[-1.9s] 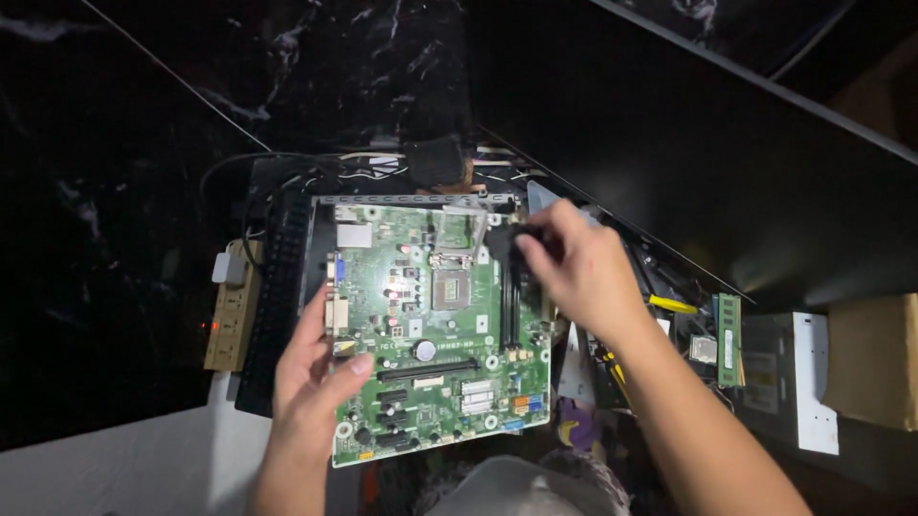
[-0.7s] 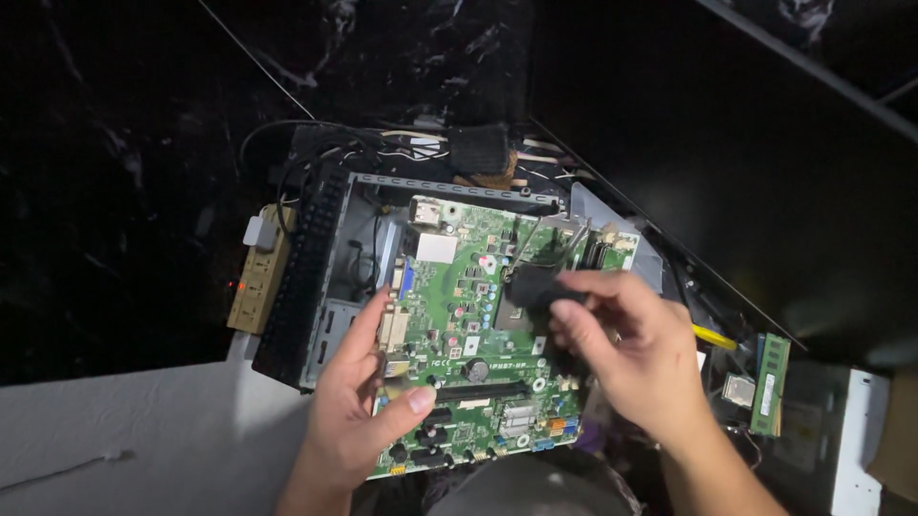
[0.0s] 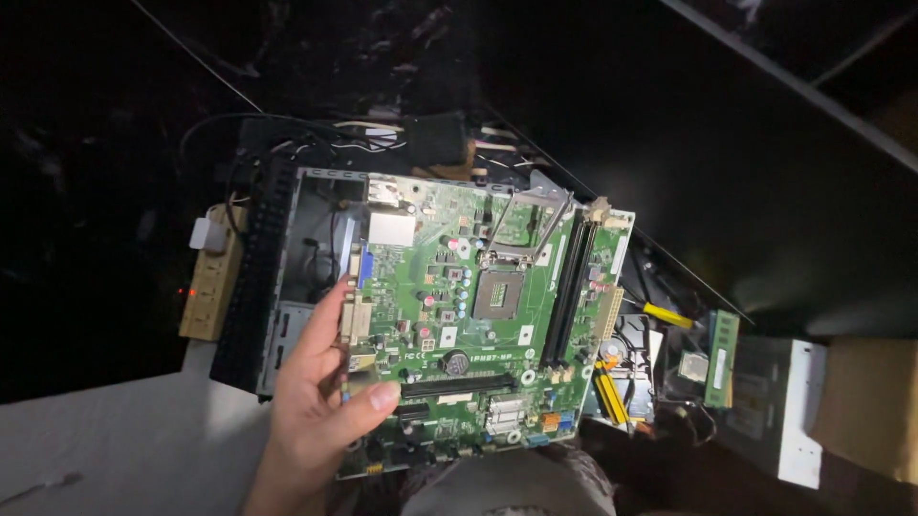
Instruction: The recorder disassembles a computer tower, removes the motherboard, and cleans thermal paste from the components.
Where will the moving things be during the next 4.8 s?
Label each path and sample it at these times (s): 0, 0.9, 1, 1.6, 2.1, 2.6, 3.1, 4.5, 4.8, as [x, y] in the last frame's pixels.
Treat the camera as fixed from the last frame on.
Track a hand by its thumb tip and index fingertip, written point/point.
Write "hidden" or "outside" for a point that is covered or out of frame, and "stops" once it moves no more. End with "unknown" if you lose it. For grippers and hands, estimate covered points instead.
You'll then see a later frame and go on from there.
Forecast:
green motherboard: [480, 327] [474, 316] [486, 317] [488, 321] [482, 326] [481, 318] [518, 318] [520, 372] [528, 377]
small black brush: hidden [509, 321] [554, 292] [527, 399] [512, 377] [506, 385] hidden [587, 250] [596, 242]
left hand: [389, 393]/[372, 283] [421, 407]/[382, 292] [431, 407]/[391, 290] [437, 415]/[406, 287] [438, 423]/[404, 292] [436, 428]/[393, 307] [440, 449]/[410, 341] [384, 373]/[378, 290] [375, 345]/[397, 290]
right hand: [490, 455]/[492, 453] [562, 336]/[568, 338] [539, 350]/[563, 356] [556, 382]/[542, 367] [526, 381]/[527, 312] [495, 399]/[518, 300] [542, 394]/[542, 331] [611, 241]/[592, 210] [608, 255]/[589, 224]

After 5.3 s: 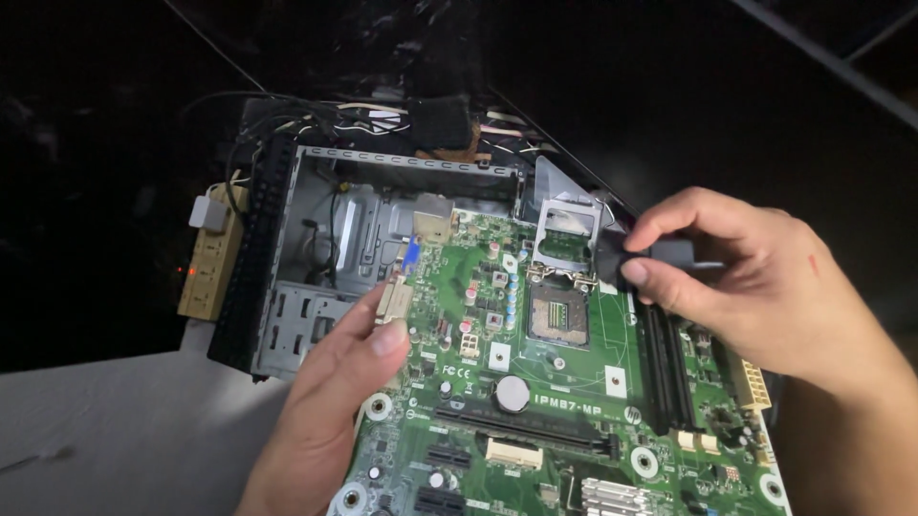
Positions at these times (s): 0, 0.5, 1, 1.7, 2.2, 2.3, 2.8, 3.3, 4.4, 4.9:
green motherboard: [552, 380] [550, 380] [547, 379] [555, 378] [553, 377] [544, 377] [521, 336] [463, 312] [472, 299] [472, 299]
small black brush: [645, 258] [598, 318] [566, 320] [560, 305] [620, 296] [638, 302] [702, 256] [672, 306] [663, 413] [718, 428]
left hand: [396, 326]/[425, 284] [408, 334]/[429, 280] [412, 335]/[429, 281] [423, 337]/[435, 284] [423, 337]/[426, 284] [423, 340]/[422, 283] [414, 325]/[409, 264] [381, 315]/[385, 262] [638, 326]/[643, 325] [725, 391]/[730, 406]
right hand: [642, 278]/[639, 253] [602, 332]/[599, 308] [575, 345]/[569, 322] [572, 343]/[561, 320] [607, 321]/[596, 296] [641, 317]/[622, 291] [731, 276]/[700, 250] [687, 325]/[681, 286] [677, 440]/[681, 413] [732, 459]/[724, 433]

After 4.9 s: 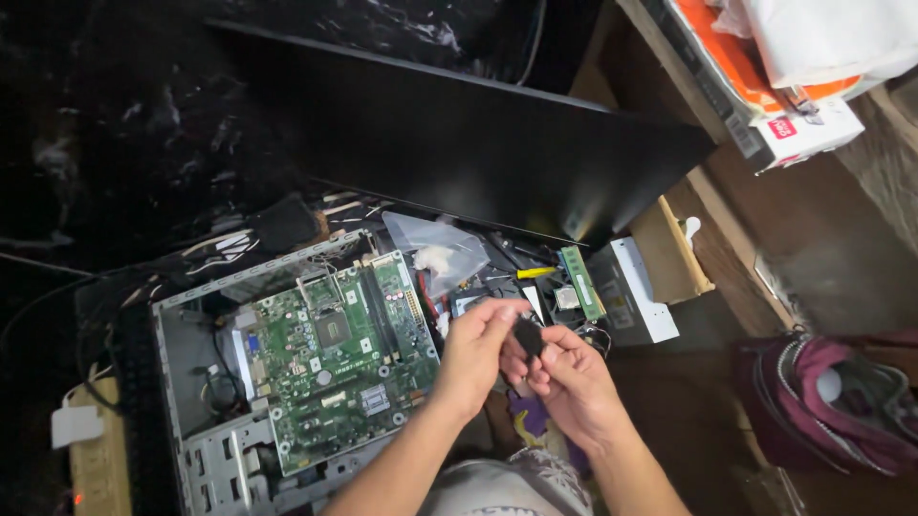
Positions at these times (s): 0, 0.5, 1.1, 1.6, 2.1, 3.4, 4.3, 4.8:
green motherboard: [340, 361] [340, 361] [340, 361] [340, 361] [340, 361] [340, 361] [368, 349] [345, 367]
small black brush: [528, 337] [532, 327] [554, 308] [553, 302] [531, 301] [441, 321] [386, 335] [393, 324]
left hand: [511, 309]/[526, 317] [504, 309]/[519, 313] [533, 303]/[530, 283] [531, 293]/[538, 292] [510, 311]/[522, 299] [416, 325]/[436, 321] [264, 344]/[254, 337] [248, 346]/[264, 339]
right hand: [549, 352]/[539, 338] [552, 340]/[545, 329] [566, 323]/[567, 301] [567, 308]/[569, 292] [540, 310]/[538, 294] [457, 331]/[460, 317] [379, 339]/[381, 329] [395, 333]/[394, 317]

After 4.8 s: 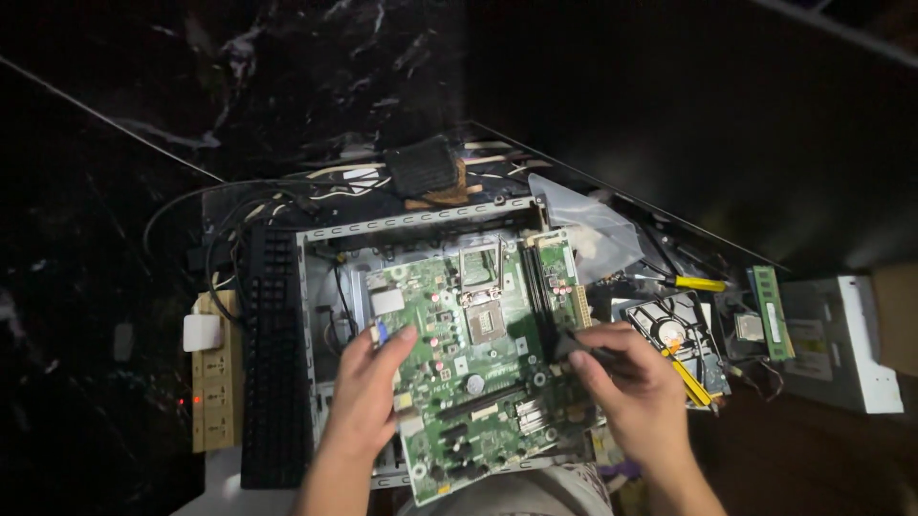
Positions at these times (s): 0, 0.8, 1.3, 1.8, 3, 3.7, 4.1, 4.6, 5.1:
green motherboard: [485, 365] [530, 332] [553, 356] [564, 358] [592, 365] [594, 374] [594, 376] [595, 379] [583, 382]
small black brush: [577, 348] [658, 335] [639, 315] [636, 341] [648, 341] [655, 320] [648, 316] [623, 330] [633, 348]
left hand: [408, 333]/[419, 324] [503, 451]/[469, 412] [494, 414]/[485, 387] [529, 416]/[518, 387] [555, 372]/[552, 360] [553, 369]/[551, 353] [554, 366]/[551, 352] [550, 368]/[550, 353] [534, 369]/[537, 353]
right hand: [577, 359]/[579, 340] [646, 366]/[630, 337] [661, 313]/[665, 288] [632, 367]/[622, 354] [633, 344]/[641, 333] [636, 316]/[640, 307] [624, 318]/[623, 311] [630, 327]/[626, 322] [621, 341]/[623, 329]

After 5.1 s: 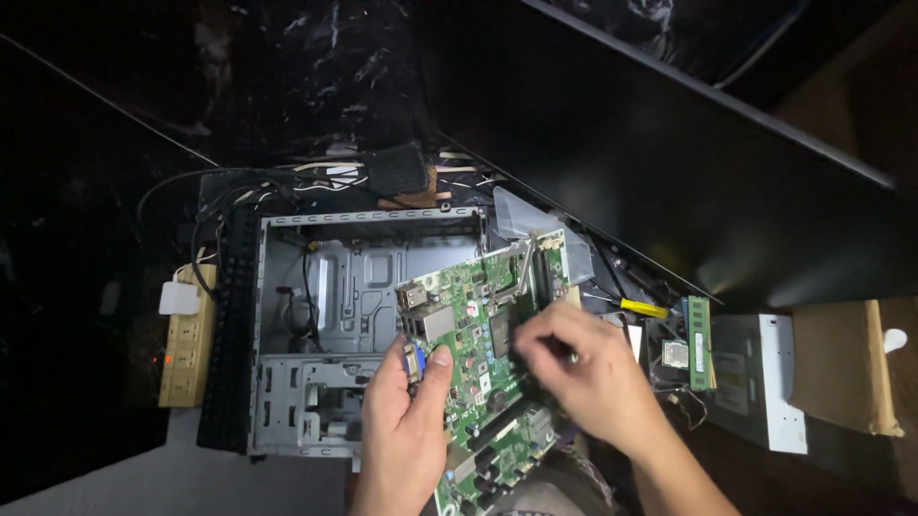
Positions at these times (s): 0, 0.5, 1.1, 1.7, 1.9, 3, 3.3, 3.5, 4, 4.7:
green motherboard: [499, 373] [473, 375] [480, 400] [527, 422] [534, 424] [492, 401] [468, 398] [456, 393] [420, 356] [401, 326]
small black brush: [542, 344] [500, 350] [514, 334] [541, 360] [547, 355] [499, 348] [481, 358] [479, 442] [449, 440] [506, 398]
left hand: [442, 349]/[452, 336] [428, 343]/[439, 337] [428, 335]/[442, 317] [445, 340]/[460, 309] [451, 344]/[464, 310] [458, 333]/[456, 309] [441, 332]/[442, 317] [427, 331]/[430, 312] [372, 306]/[389, 288] [330, 305]/[323, 272]
right hand: [532, 335]/[537, 325] [526, 360]/[515, 334] [525, 363]/[516, 341] [549, 363]/[558, 348] [546, 367]/[537, 350] [515, 381]/[508, 350] [494, 406]/[488, 374] [484, 457]/[478, 436] [458, 457]/[458, 435] [526, 389]/[537, 375]

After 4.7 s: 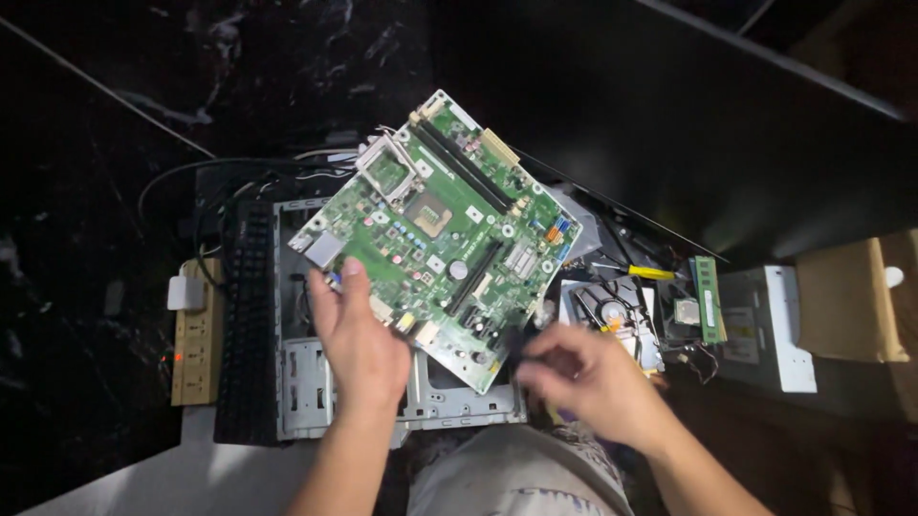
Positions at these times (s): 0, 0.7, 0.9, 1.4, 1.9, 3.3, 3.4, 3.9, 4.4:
green motherboard: [445, 247] [494, 267] [492, 280] [484, 300] [457, 286] [461, 283] [466, 278] stops
small black brush: [524, 354] [555, 310] [504, 342] [683, 268] [618, 289] [527, 351] [583, 330] hidden hidden
left hand: [351, 266]/[341, 236] [379, 291]/[369, 251] [385, 296]/[374, 260] [369, 296]/[366, 268] [352, 259]/[359, 247] [374, 251]/[369, 238] [361, 256]/[349, 237] [622, 315]/[633, 281] outside
right hand: [543, 344]/[553, 330] [530, 349]/[538, 337] [521, 355]/[523, 341] [654, 260]/[668, 253] [641, 303]/[651, 280] [545, 367]/[544, 347] [580, 363]/[581, 345] [650, 314]/[655, 316] outside

